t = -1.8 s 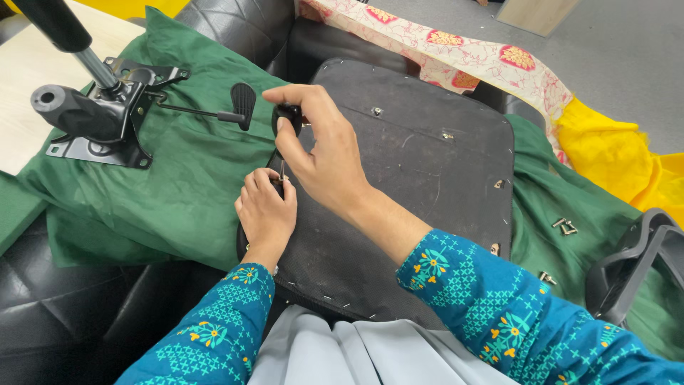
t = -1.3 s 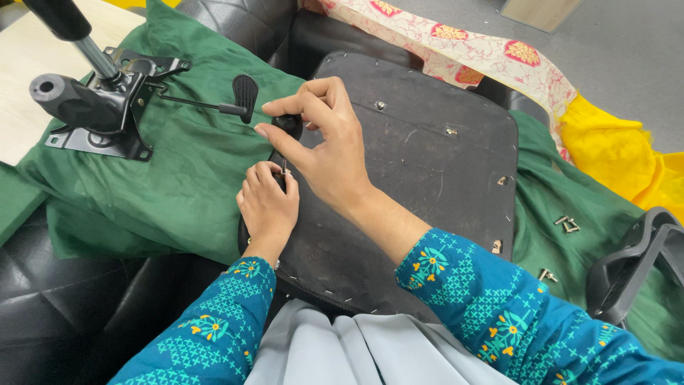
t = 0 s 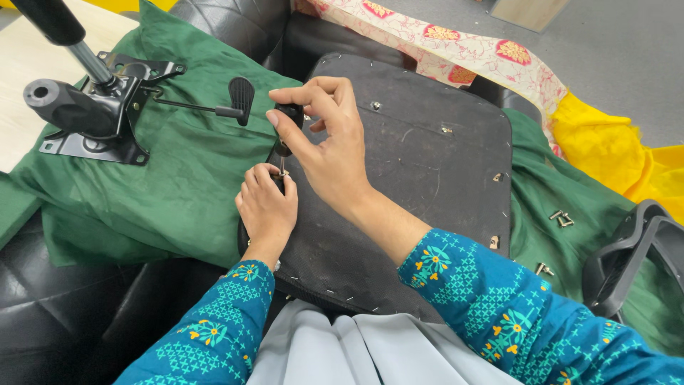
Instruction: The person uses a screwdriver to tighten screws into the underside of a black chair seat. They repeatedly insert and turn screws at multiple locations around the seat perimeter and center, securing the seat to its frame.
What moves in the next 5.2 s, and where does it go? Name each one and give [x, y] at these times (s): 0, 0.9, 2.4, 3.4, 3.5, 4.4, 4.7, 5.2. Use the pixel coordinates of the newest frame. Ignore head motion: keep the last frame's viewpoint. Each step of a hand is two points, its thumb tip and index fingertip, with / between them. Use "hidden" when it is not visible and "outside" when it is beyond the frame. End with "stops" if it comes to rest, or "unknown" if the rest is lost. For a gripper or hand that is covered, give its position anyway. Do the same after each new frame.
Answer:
black-handled screwdriver: [285, 130] [290, 132] [286, 128] [289, 135] [290, 138] [281, 133] [282, 128] [300, 115]
right hand: [275, 117]/[278, 95] [285, 117]/[279, 96] [274, 122]/[270, 101] [289, 126]/[281, 99] [291, 125]/[283, 103] [270, 140]/[269, 111] [267, 131]/[263, 106] [289, 122]/[289, 78]

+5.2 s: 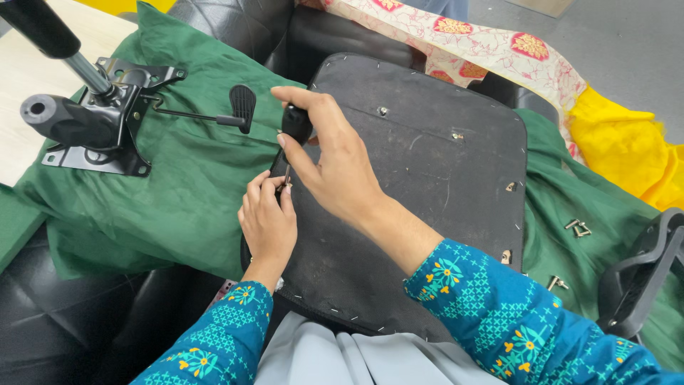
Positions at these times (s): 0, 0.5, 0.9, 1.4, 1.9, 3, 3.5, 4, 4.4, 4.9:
black-handled screwdriver: [294, 133] [367, 174] [377, 180] [373, 179] [373, 179] [374, 175] stops
small silver screw: [286, 184] [280, 189] [278, 181] [274, 181] [275, 184] [278, 181] [276, 182] [272, 179] stops
left hand: [288, 189]/[282, 182] [291, 185]/[273, 188] [284, 183]/[282, 171] [284, 178]/[269, 182] [278, 189]/[276, 174] [276, 183]/[275, 177] [281, 183]/[270, 179] [284, 172]/[270, 175] [288, 183]/[284, 169] [287, 173]/[275, 178]
right hand: [283, 141]/[281, 96] [413, 158]/[409, 170] [386, 191]/[390, 187] [391, 188]/[387, 189] [394, 186]/[388, 188] [394, 181]/[391, 184] stops

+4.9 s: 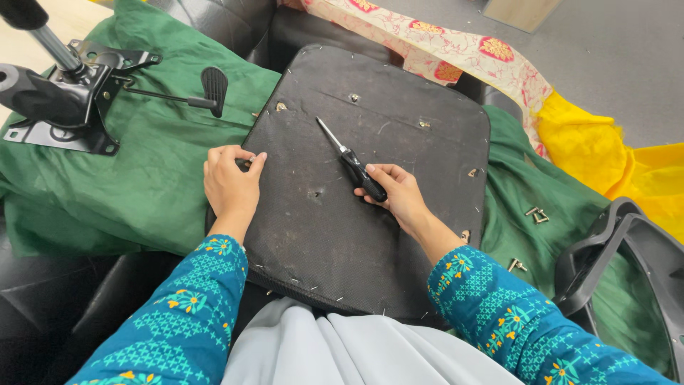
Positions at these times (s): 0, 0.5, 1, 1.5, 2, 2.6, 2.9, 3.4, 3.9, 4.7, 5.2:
black-handled screwdriver: [349, 158] [350, 161] [349, 161] [349, 161] [350, 160] [280, 128] [264, 130] [260, 121] [248, 116] [233, 117] [238, 114]
left hand: [263, 156]/[250, 161] [267, 161]/[260, 151] [250, 178]/[247, 172] [257, 166]/[247, 167] [266, 166]/[255, 163] [260, 167]/[254, 161] [261, 166]/[251, 163] [261, 166]/[252, 164] [263, 169]/[251, 167] [262, 171]/[249, 166] [262, 171]/[246, 162]
right hand: [370, 166]/[367, 171] [370, 167]/[366, 172] [369, 167]/[365, 172] [369, 168]/[366, 173] [368, 168]/[365, 170] [274, 130]/[285, 93] [253, 135]/[261, 96] [253, 127]/[253, 64] [233, 96]/[225, 51] [221, 101]/[213, 71] [227, 101]/[221, 72]

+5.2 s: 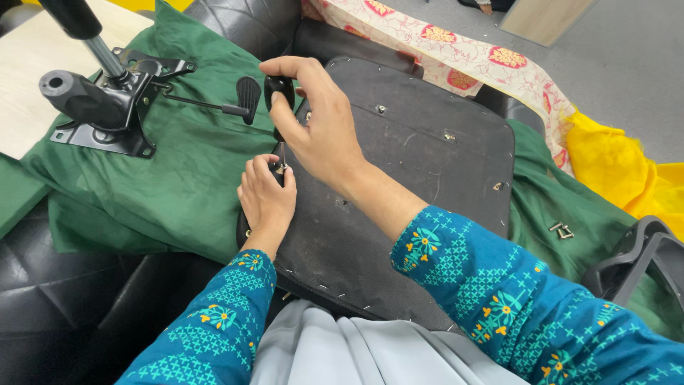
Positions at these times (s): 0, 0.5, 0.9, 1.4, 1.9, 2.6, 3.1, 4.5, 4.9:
right hand: [270, 97]/[267, 70] [277, 92]/[272, 65] [278, 86]/[276, 68] [275, 92]/[276, 78] [269, 94]/[278, 79] [280, 92]/[275, 75] [278, 94]/[272, 78] [279, 105]/[272, 77] [283, 101]/[278, 65]

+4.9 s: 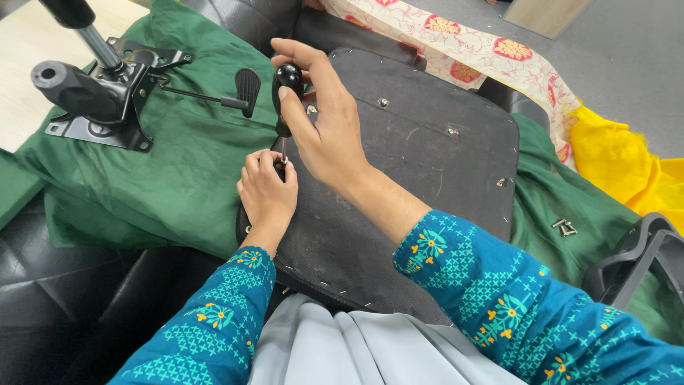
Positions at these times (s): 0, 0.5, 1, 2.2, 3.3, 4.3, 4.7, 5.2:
black-handled screwdriver: [285, 107] [288, 108] [295, 107] [287, 101] [290, 105] [287, 103] [292, 103] [335, 121]
right hand: [281, 94]/[276, 57] [285, 85]/[280, 66] [289, 82]/[289, 64] [284, 90]/[271, 63] [282, 89]/[275, 71] [276, 93]/[277, 66] [292, 83]/[279, 67] [345, 107]/[367, 81]

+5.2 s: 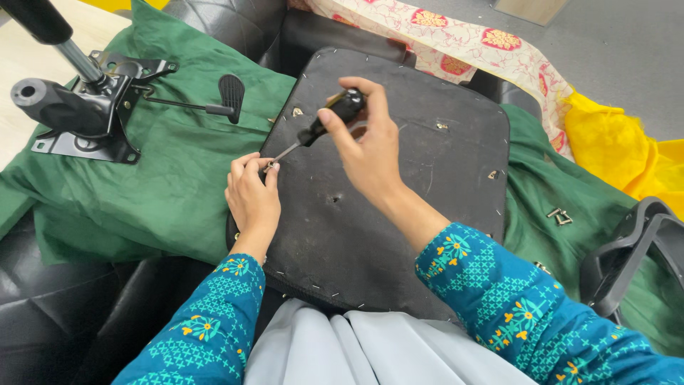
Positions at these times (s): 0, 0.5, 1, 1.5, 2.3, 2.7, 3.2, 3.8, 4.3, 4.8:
black-handled screwdriver: [317, 127] [365, 192] [356, 195] [355, 194] [350, 199] [350, 193] [349, 195] [347, 197] [358, 185] [362, 185]
left hand: [275, 166]/[270, 166] [282, 164]/[263, 170] [267, 166]/[271, 161] [266, 167]/[268, 166] [272, 164]/[262, 152] [268, 165]/[270, 156] [270, 167]/[272, 162] [263, 169]/[266, 161] [268, 171]/[267, 166] [276, 162]/[260, 169]
right hand: [327, 113]/[347, 85] [377, 222]/[385, 199] [371, 232]/[367, 200] [370, 229]/[367, 199] [373, 235]/[365, 201] [364, 226]/[366, 201] [361, 223]/[366, 202] [361, 224]/[367, 204] [358, 210]/[375, 202] [356, 210]/[379, 198]

